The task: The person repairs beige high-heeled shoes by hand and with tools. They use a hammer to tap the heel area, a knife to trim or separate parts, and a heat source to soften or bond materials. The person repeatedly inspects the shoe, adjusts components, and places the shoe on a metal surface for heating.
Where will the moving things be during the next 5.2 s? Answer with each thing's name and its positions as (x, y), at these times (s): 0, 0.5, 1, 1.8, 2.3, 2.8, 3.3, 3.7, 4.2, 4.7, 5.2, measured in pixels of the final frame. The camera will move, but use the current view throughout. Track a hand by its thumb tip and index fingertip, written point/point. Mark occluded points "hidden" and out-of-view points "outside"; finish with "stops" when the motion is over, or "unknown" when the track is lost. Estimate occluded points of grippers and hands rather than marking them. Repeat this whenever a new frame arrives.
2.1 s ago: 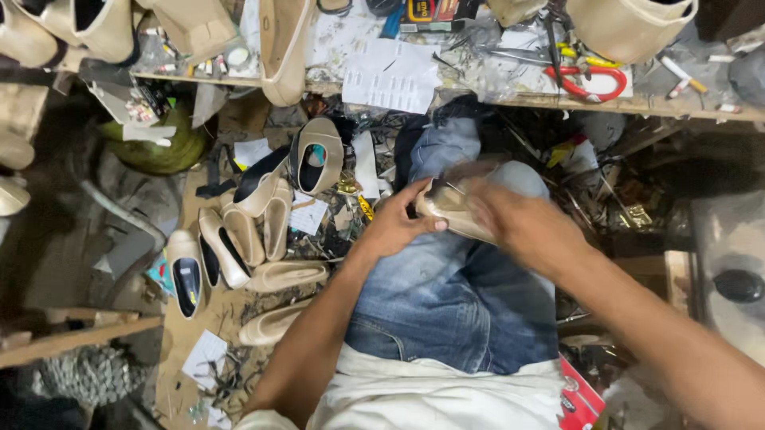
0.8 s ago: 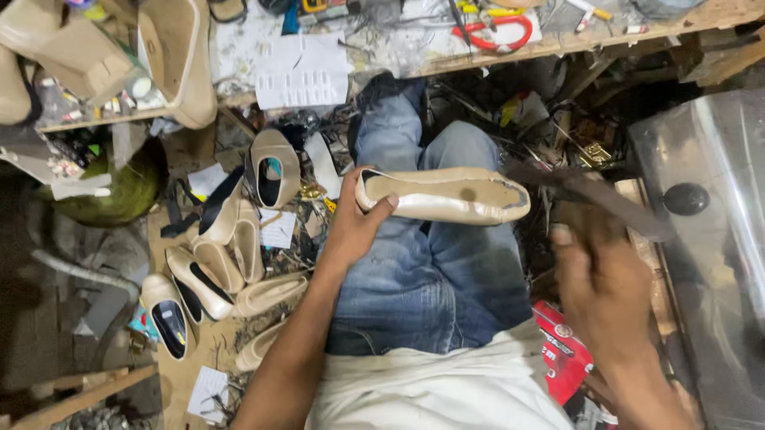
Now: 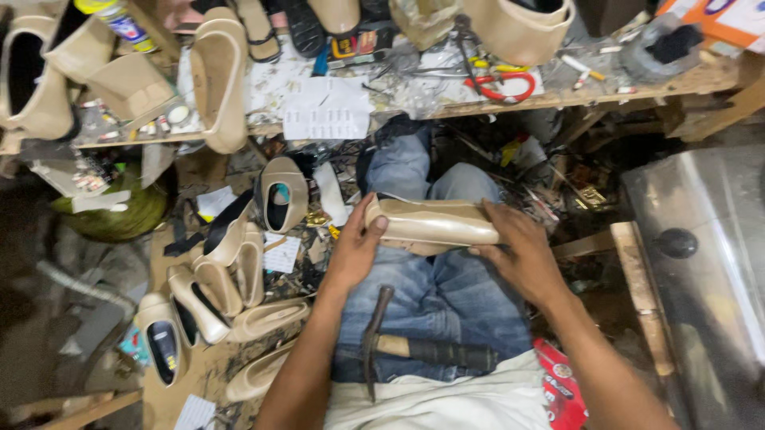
beige shoe on a last: (433, 223) (440, 272) outside hidden hidden hidden hidden hidden hidden hidden hidden
beige shoe on a last: hidden outside outside outside (479, 175) (408, 206) (425, 214) (408, 210) (423, 217) (424, 222) (419, 218)
left hand: (385, 219)/(375, 194) (369, 224)/(382, 216) (363, 220)/(373, 208) (363, 219)/(373, 209) (400, 203)/(392, 173) (398, 211)/(379, 176) (421, 195)/(398, 159) (421, 179)/(400, 144) (434, 185)/(416, 155) (419, 181)/(422, 165) (420, 179)/(418, 160)
right hand: (470, 255)/(479, 206) (502, 296)/(515, 257) outside outside (543, 241)/(565, 186) (441, 264)/(457, 201) (456, 195)/(456, 167) (437, 152)/(415, 154) (438, 174)/(424, 161) (436, 181)/(422, 169) (438, 178)/(420, 168)

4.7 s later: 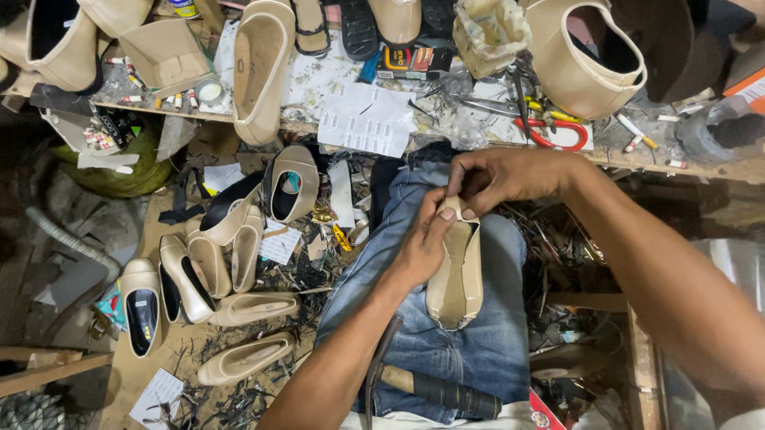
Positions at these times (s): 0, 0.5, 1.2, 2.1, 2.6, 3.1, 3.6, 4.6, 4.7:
left hand: (447, 210)/(451, 192) (450, 209)/(450, 187) (448, 211)/(443, 188) (438, 207)/(440, 189) (435, 208)/(437, 191) (433, 203)/(434, 186) (439, 208)/(444, 189) stops
right hand: (467, 217)/(453, 199) (469, 214)/(450, 197) (464, 215)/(446, 195) (456, 220)/(438, 197) (455, 220)/(438, 198) (451, 221)/(452, 195) (469, 214)/(459, 201) (462, 224)/(458, 207) (463, 226)/(459, 209)

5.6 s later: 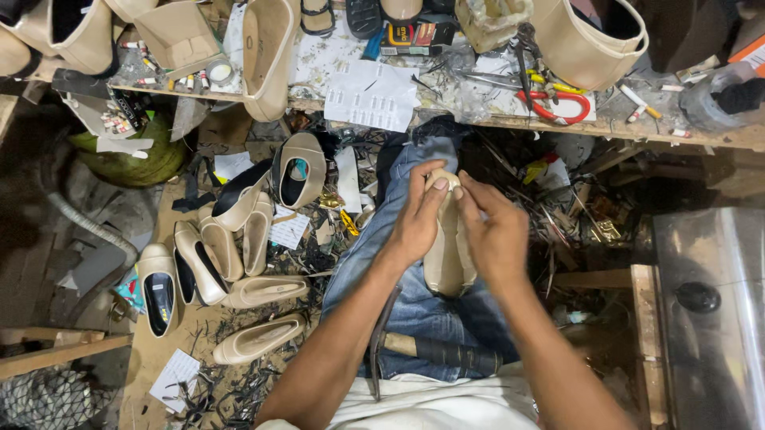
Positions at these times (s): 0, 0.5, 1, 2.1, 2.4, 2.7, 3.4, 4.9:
beige shoe on a last: (448, 235) (454, 235) (455, 234) (465, 240) (456, 234) (443, 233) (447, 235) (480, 236)
hammer with black-wrapped handle: (427, 349) (427, 349) (427, 349) (427, 349) (427, 349) (427, 349) (403, 347) (485, 237)
left hand: (440, 184)/(442, 164) (452, 189)/(446, 160) (449, 185)/(444, 159) (472, 204)/(471, 172) (459, 189)/(452, 163) (424, 177)/(420, 155) (432, 203)/(421, 177) (431, 258)/(419, 209)
right hand: (458, 195)/(462, 176) (471, 193)/(466, 178) (466, 191)/(464, 172) (492, 198)/(490, 187) (468, 194)/(468, 175) (460, 185)/(464, 156) (399, 369)/(397, 338) (463, 239)/(466, 221)

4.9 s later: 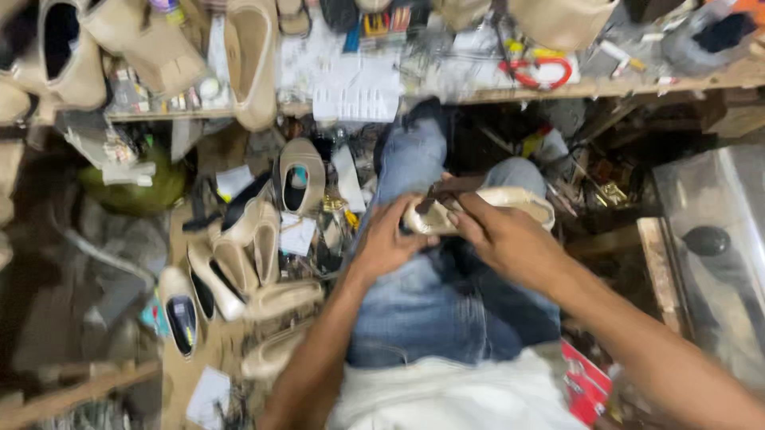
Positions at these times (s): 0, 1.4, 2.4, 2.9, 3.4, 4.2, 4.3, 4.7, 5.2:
beige shoe on a last: (480, 211) (471, 213) (449, 203) (467, 224) (471, 223) (468, 223) (462, 225) (470, 222) (471, 220)
hammer with black-wrapped handle: (484, 209) (546, 215) (416, 328) (396, 280) stops
black and red cigarette pack: (390, 21) (390, 21) (390, 21) (390, 21) (390, 21) (378, 59) (383, 54) (444, 53) (405, 60)
glue-crusted square tub: (460, 11) (460, 11) (460, 11) (460, 11) outside outside stops
left hand: (435, 239)/(418, 193) (476, 250)/(453, 196) (418, 225)/(404, 184) (441, 255)/(435, 228) (444, 250)/(438, 227) (445, 249)/(439, 226) stops
right hand: (462, 214)/(463, 196) (544, 222)/(539, 227) (430, 306)/(438, 295) (488, 59)/(505, 24) (472, 44)/(475, 14) (413, 86)/(424, 28) (395, 95)/(422, 25) (440, 57)/(427, 33) (408, 65)/(411, 6)

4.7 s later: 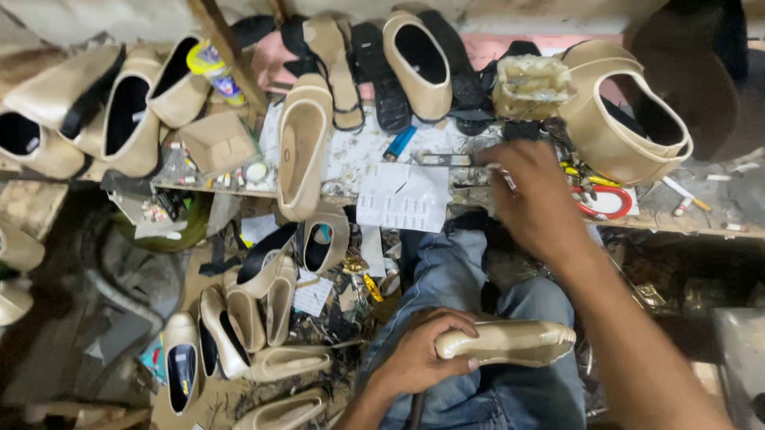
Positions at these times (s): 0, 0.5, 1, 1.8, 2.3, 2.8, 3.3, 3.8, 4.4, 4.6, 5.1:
beige shoe on a last: (506, 343) (508, 341) (516, 331) (509, 310) (541, 277) (540, 292) (496, 348) (488, 333) (470, 329) (471, 329) (467, 324)
black and red cigarette pack: (500, 176) (455, 166) (742, 182) (685, 160) stops
left hand: (473, 367)/(471, 336) (476, 363)/(471, 333) (479, 324)/(477, 305) (520, 352)/(523, 289) (525, 319)/(499, 258) (510, 333)/(500, 270) (452, 375)/(445, 319) (435, 341)/(428, 306) (424, 324)/(416, 298) (421, 320)/(415, 297) (424, 310)/(415, 284)
right hand: (495, 180)/(486, 158) (459, 175)/(470, 124) (742, 200)/outside (609, 314)/(612, 295) (572, 352)/(572, 332) (643, 320)/(613, 281) (588, 327)/(589, 308) (660, 331)/(667, 318) outside outside outside

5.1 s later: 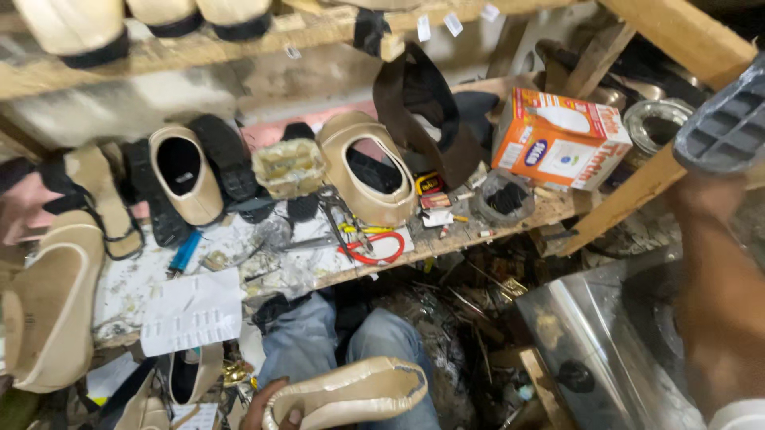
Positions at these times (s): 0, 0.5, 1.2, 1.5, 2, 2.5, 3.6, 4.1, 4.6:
beige shoe on a last: (347, 393) (347, 386) stops
left hand: (296, 400)/(282, 375) (299, 395)/(288, 368) (299, 388)/(292, 362) (299, 387)/(291, 361) (300, 385)/(293, 360) (297, 389)/(292, 365) stops
right hand: (684, 160)/(697, 159) (707, 158)/(718, 155) (661, 138)/(684, 120) (645, 139)/(684, 113) (638, 139)/(670, 113) (642, 136)/(662, 116) (649, 140)/(657, 131) (652, 129)/(660, 122) (699, 109)/(711, 115)

